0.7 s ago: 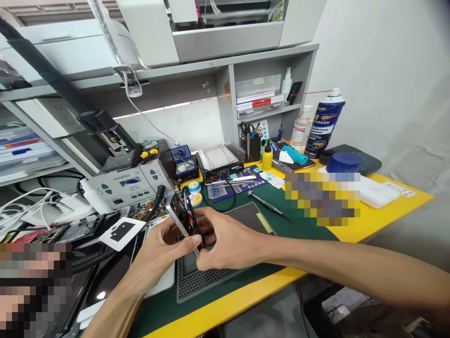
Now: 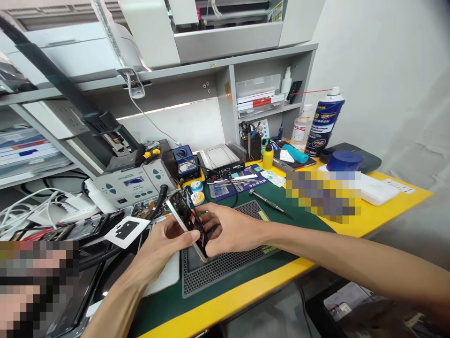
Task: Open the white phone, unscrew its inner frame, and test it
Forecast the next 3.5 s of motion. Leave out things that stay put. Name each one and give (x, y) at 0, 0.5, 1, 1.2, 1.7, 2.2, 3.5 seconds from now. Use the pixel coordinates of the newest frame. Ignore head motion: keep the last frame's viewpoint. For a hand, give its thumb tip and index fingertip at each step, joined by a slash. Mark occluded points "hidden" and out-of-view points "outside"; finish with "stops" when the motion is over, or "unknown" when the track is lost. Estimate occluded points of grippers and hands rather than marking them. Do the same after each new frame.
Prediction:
white phone body with battery: (186, 223) (179, 223) (172, 222) (169, 215) (164, 208) (165, 209) (175, 211)
black inner phone frame: (197, 221) (201, 209) (200, 204) (200, 201) (200, 196) (199, 195) (202, 194)
left hand: (199, 232)/(199, 218) (186, 223)/(195, 209) (159, 214)/(182, 205) (152, 205)/(180, 200) (150, 196)/(182, 194) (150, 197)/(184, 194) (159, 200)/(190, 200)
right hand: (205, 256)/(188, 220) (206, 222)/(192, 215) (207, 212)/(194, 209) (208, 211)/(192, 208) (207, 205)/(193, 201) (206, 204)/(191, 202) (199, 225)/(196, 204)

